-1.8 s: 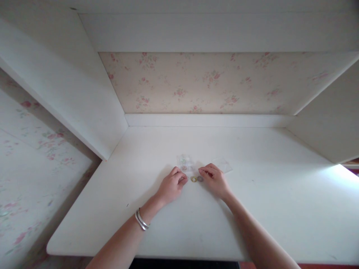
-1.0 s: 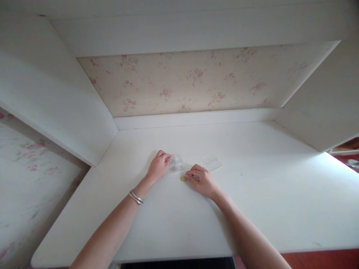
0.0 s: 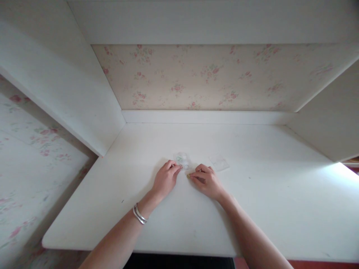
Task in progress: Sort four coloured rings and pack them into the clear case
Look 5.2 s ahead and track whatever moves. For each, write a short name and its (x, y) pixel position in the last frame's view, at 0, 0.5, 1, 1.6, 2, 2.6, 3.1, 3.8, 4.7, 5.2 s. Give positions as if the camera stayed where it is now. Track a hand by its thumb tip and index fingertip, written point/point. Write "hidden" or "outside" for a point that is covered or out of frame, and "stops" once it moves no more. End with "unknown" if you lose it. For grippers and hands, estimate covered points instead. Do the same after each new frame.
left hand: (179, 170)/(184, 168) (183, 177)/(188, 176) (190, 182)/(191, 181) (190, 181)/(192, 183) (187, 178)/(189, 181) (187, 158)/(188, 160) (182, 168)/(184, 168) (183, 179)/(186, 179) (186, 179)/(186, 181) (187, 181)/(186, 182)
right hand: (192, 177)/(189, 178) (192, 160)/(190, 160) (197, 158)/(194, 158) (197, 162)/(194, 162) (196, 172)/(192, 173) (192, 181)/(192, 185) (192, 180)/(190, 182) (192, 173)/(189, 174) (191, 176)/(186, 177) (194, 166)/(191, 166)

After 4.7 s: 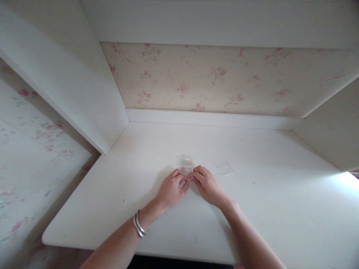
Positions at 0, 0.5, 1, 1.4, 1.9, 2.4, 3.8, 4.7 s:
yellow ring: (190, 177) (190, 177) (190, 177) (190, 177) (191, 177) (189, 179) (191, 159) hidden
left hand: (189, 181)/(189, 183) (190, 183)/(189, 185) (188, 182)/(190, 183) (186, 171)/(187, 172) (190, 158)/(190, 161) (182, 170)/(185, 171) (184, 185)/(185, 188) (189, 159)/(190, 161)
right hand: (194, 178)/(189, 179) (198, 168)/(194, 168) (196, 157)/(193, 158) (197, 176)/(194, 176) (193, 182)/(192, 183) (192, 182)/(191, 184) (193, 160)/(191, 160) (202, 180)/(199, 179)

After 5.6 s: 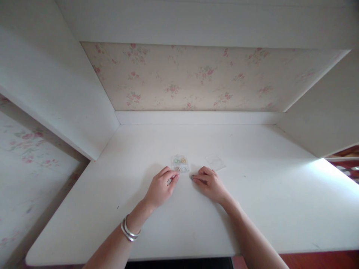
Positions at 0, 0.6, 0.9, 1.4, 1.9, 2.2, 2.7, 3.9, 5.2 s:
grey ring: (192, 177) (192, 177) (192, 177) (194, 177) (194, 178) (194, 178) (194, 178) (194, 178) (185, 168)
left hand: (177, 177)/(180, 178) (181, 181)/(184, 184) (185, 183)/(187, 184) (194, 180)/(195, 180) (194, 179)/(195, 180) (190, 172)/(192, 173) (186, 166)/(187, 168) (192, 186)/(195, 186) (187, 166)/(187, 169)
right hand: (195, 179)/(192, 179) (189, 169)/(185, 168) (198, 167)/(194, 166) (200, 169)/(196, 168) (201, 169)/(196, 169) (199, 173)/(195, 173) (196, 183)/(193, 185) (200, 166)/(196, 166) (197, 184)/(194, 186)

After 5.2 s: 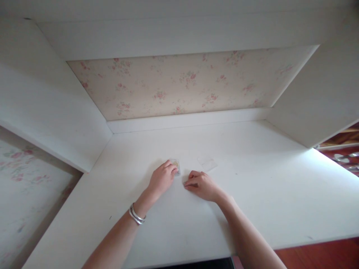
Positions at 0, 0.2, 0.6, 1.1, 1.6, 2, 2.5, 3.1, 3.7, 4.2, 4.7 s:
clear plastic compartment case: (174, 167) (174, 167) (174, 167) (174, 167) (174, 167) (174, 167) (174, 167) (174, 175) (176, 175) stops
clear plastic lid: (208, 163) (208, 163) (208, 163) (208, 163) (204, 162) (202, 161) (203, 157) (176, 173) stops
left hand: (176, 169)/(177, 173) (173, 170)/(175, 171) (163, 176)/(166, 177) (163, 178)/(166, 179) (161, 176)/(164, 174) (161, 176)/(163, 171) (163, 178)/(167, 173) (168, 184)/(173, 180) (173, 184)/(171, 172) (169, 172)/(170, 165) (170, 174)/(170, 166)
right hand: (188, 187)/(185, 188) (188, 185)/(186, 189) (185, 176)/(182, 179) (184, 166)/(182, 166) (201, 166)/(204, 157) (204, 161)/(204, 159) (211, 156)/(209, 156) (184, 169)/(185, 163) (182, 173)/(184, 169) stops

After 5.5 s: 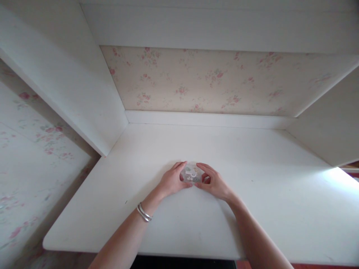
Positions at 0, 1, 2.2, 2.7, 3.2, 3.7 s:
clear plastic compartment case: (191, 175) (191, 176) (249, 154) (253, 154) stops
clear plastic lid: (191, 173) (191, 174) (249, 151) (253, 153) stops
left hand: (192, 186)/(188, 162) (192, 189)/(189, 166) (189, 183)/(187, 166) (188, 178)/(188, 168) (185, 174)/(187, 169) (181, 178)/(188, 171)
right hand: (197, 184)/(196, 166) (198, 186)/(194, 167) (255, 161)/(249, 146) (264, 156)/(255, 143) (187, 165)/(184, 168) (182, 172)/(178, 176)

